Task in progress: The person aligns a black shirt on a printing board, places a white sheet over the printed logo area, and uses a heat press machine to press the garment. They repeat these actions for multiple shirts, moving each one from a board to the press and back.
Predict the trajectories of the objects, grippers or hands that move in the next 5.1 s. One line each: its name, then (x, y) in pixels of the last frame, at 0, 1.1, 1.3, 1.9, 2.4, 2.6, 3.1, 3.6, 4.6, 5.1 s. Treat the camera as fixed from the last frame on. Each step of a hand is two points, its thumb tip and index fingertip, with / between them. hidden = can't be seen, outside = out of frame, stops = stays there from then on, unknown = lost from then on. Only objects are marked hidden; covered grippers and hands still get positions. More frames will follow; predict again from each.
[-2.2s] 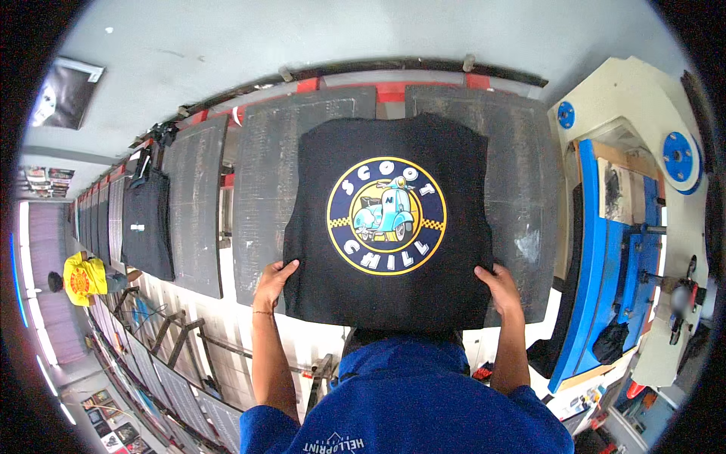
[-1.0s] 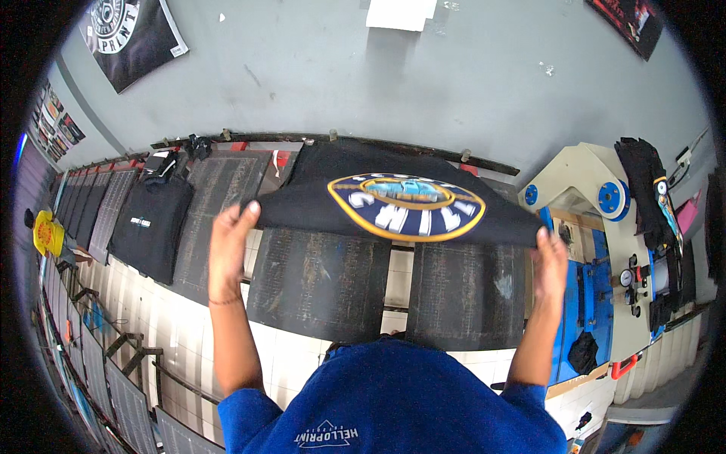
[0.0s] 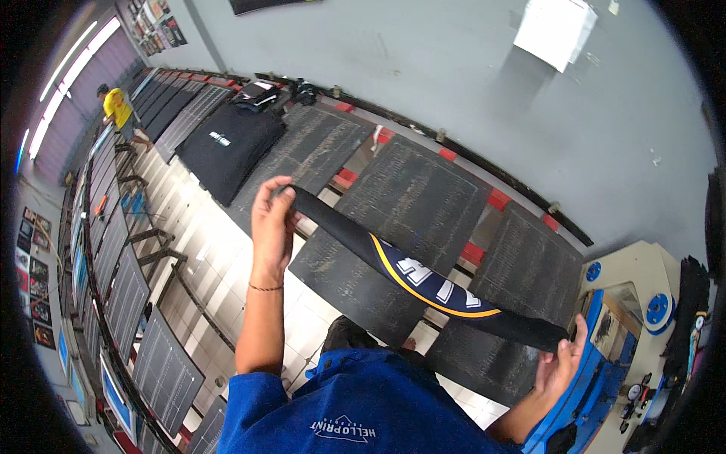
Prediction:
black shirt with round scooter logo: (417, 278) (181, 182) (195, 153) (224, 158) (220, 149) stops
left hand: (292, 190)/(290, 180) (144, 125)/(147, 123) (158, 101)/(162, 101) (191, 154)/(192, 150) (204, 148)/(201, 140) (212, 163)/(209, 153) (233, 143)/(227, 133) (224, 150)/(220, 138) (274, 208)/(282, 192) (373, 369)/(379, 369)
right hand: (563, 340)/(571, 326) (262, 193)/(262, 199) (253, 158)/(257, 162) (224, 203)/(226, 203) (234, 209)/(239, 208) (254, 213)/(261, 213) (255, 234)/(265, 235) (262, 247)/(270, 251) (290, 326)/(295, 330) (412, 425)/(424, 424)

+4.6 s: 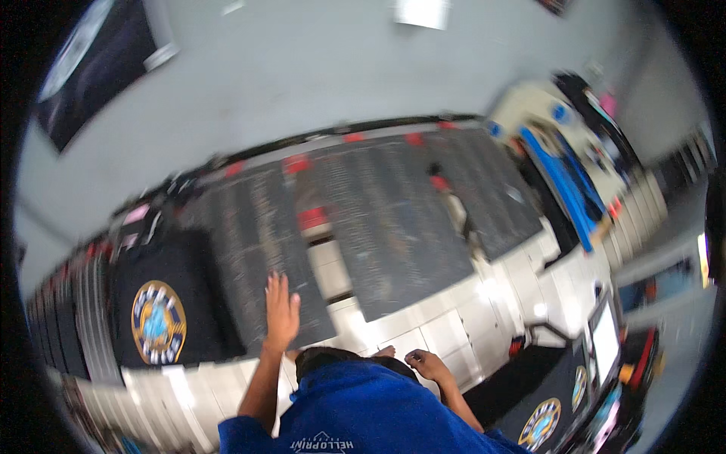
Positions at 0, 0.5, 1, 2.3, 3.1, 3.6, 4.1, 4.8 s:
black shirt with round scooter logo: (550, 210) (550, 210) (550, 210) (570, 199) (564, 197) (591, 197) (529, 197) (498, 190)
white paper sheet: hidden hidden hidden (552, 180) (552, 180) (561, 186) (527, 171) (452, 145)
blue and cream sliding heat press head with red handle: (579, 170) (579, 170) (579, 170) (589, 156) stops
left hand: (297, 297)/(284, 278) (491, 295)/(490, 293) (547, 261)/(544, 261) (558, 267)/(554, 272) (573, 256)/(569, 262) (582, 214)/(575, 201) (529, 118)/(522, 119) (450, 227)/(430, 226)
right hand: (407, 359)/(408, 358) (545, 283)/(546, 277) (609, 209)/(609, 209) (609, 188)/(614, 185) (585, 225)/(573, 232) (628, 182)/(618, 171) (591, 125)/(580, 117) (565, 181)/(555, 181)

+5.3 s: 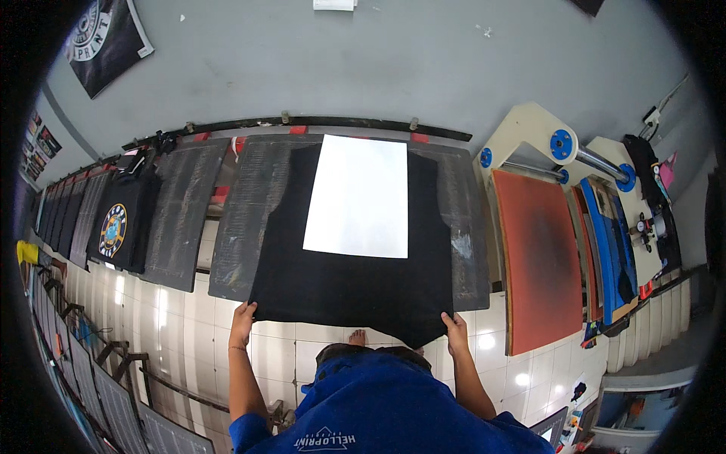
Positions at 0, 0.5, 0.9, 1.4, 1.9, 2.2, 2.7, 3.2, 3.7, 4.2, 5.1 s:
black shirt with round scooter logo: (355, 241) (418, 239) stops
white paper sheet: (360, 196) (381, 204) stops
left hand: (256, 303)/(262, 303) (275, 332)/(276, 335) (409, 346)/(403, 345) (465, 424)/(461, 422) (458, 446)/(454, 443) (468, 435)/(464, 433) (460, 428)/(457, 426) (424, 381)/(420, 378) (407, 449)/(406, 444) outside (493, 385)/(511, 382)
right hand: (444, 313)/(441, 310) (452, 342)/(454, 346) (477, 414)/(475, 416) outside outside outside outside outside outside outside outside

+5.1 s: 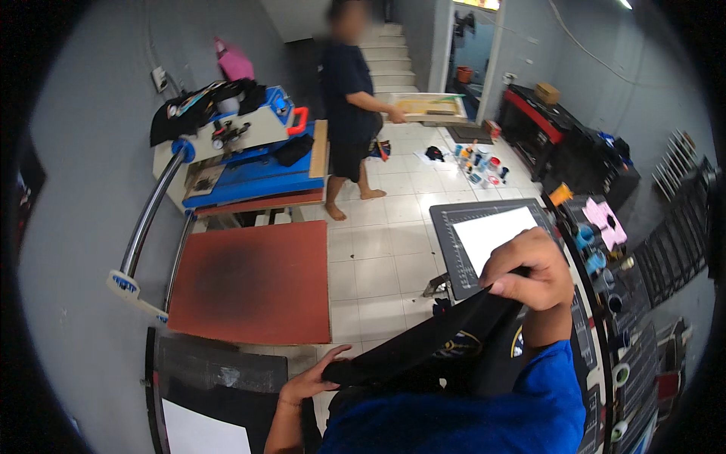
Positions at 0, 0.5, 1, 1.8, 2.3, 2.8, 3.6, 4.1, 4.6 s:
black shirt with round scooter logo: (442, 340) (373, 246) (266, 247) (269, 299) (259, 301) (255, 299) stops
white paper sheet: (490, 233) (490, 233) (490, 233) (490, 233) (490, 233) (490, 233) (490, 233) (490, 233) (503, 253)
left hand: (343, 383)/(348, 354) (314, 347)/(313, 328) (171, 347)/(177, 361) (191, 318)/(179, 319) (304, 369)/(315, 356) (346, 379)/(343, 376) (262, 360)/(256, 361) (189, 315)/(177, 317) (198, 303)/(191, 301)
right hand: (490, 290)/(487, 286) (411, 135)/(413, 135) (232, 117)/(231, 116) (199, 265)/(191, 260) (309, 227)/(318, 246) (345, 220)/(342, 228) (384, 238)/(386, 243) (431, 311)/(436, 311) (479, 311)/(487, 295)

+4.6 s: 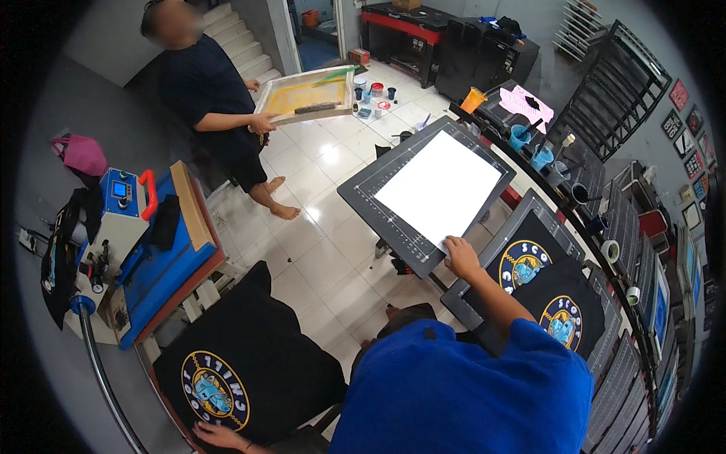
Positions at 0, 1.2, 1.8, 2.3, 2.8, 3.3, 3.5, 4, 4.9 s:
white paper sheet: (438, 187) (321, 244) (220, 415) (204, 426) (207, 420) (207, 411) (207, 411) (207, 411) hidden
blue and cream sliding heat press head with red handle: (125, 259) (125, 259) (125, 259) (125, 259) (125, 259) (121, 269) (124, 266) (125, 299) (137, 363)
left hand: (197, 422)/(191, 423) (253, 324)/(251, 321) (206, 428)/(206, 432) (219, 436)/(211, 443) (221, 432)/(213, 439) (230, 440)/(223, 447) (281, 443)/(274, 447) (261, 412)/(247, 408) (216, 302)/(166, 330)
right hand: (446, 261)/(446, 242) (421, 182)/(397, 187) (271, 350)/(276, 350) (254, 393)/(259, 392) (255, 396)/(262, 394) (140, 218)/(130, 202) (148, 224)/(154, 215) (157, 261)/(157, 245) (148, 223)/(125, 209)

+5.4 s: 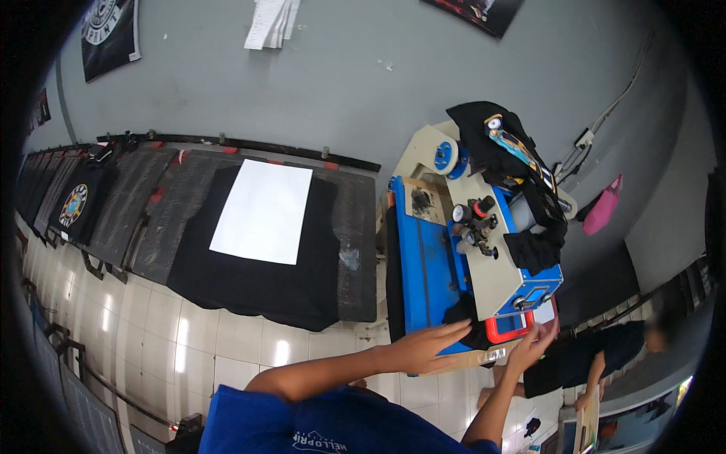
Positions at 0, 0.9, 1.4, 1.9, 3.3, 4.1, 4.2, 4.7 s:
white paper sheet: (263, 212) (263, 212) (255, 211) (263, 219) (342, 245) (327, 245) (323, 243) (334, 270)
left hand: (454, 360)/(466, 327) (199, 272)/(200, 268) (201, 247)/(199, 244) (212, 239)/(203, 226) (258, 239)/(253, 217) (275, 215)/(274, 195) (277, 226)/(276, 207) (202, 254)/(200, 238)
right hand: (539, 328)/(558, 317) (246, 299)/(245, 291) (210, 249)/(213, 233) (242, 232)/(247, 238) (370, 253)/(366, 258) (359, 264)/(359, 268) (350, 265)/(353, 267) (338, 315)/(342, 317)

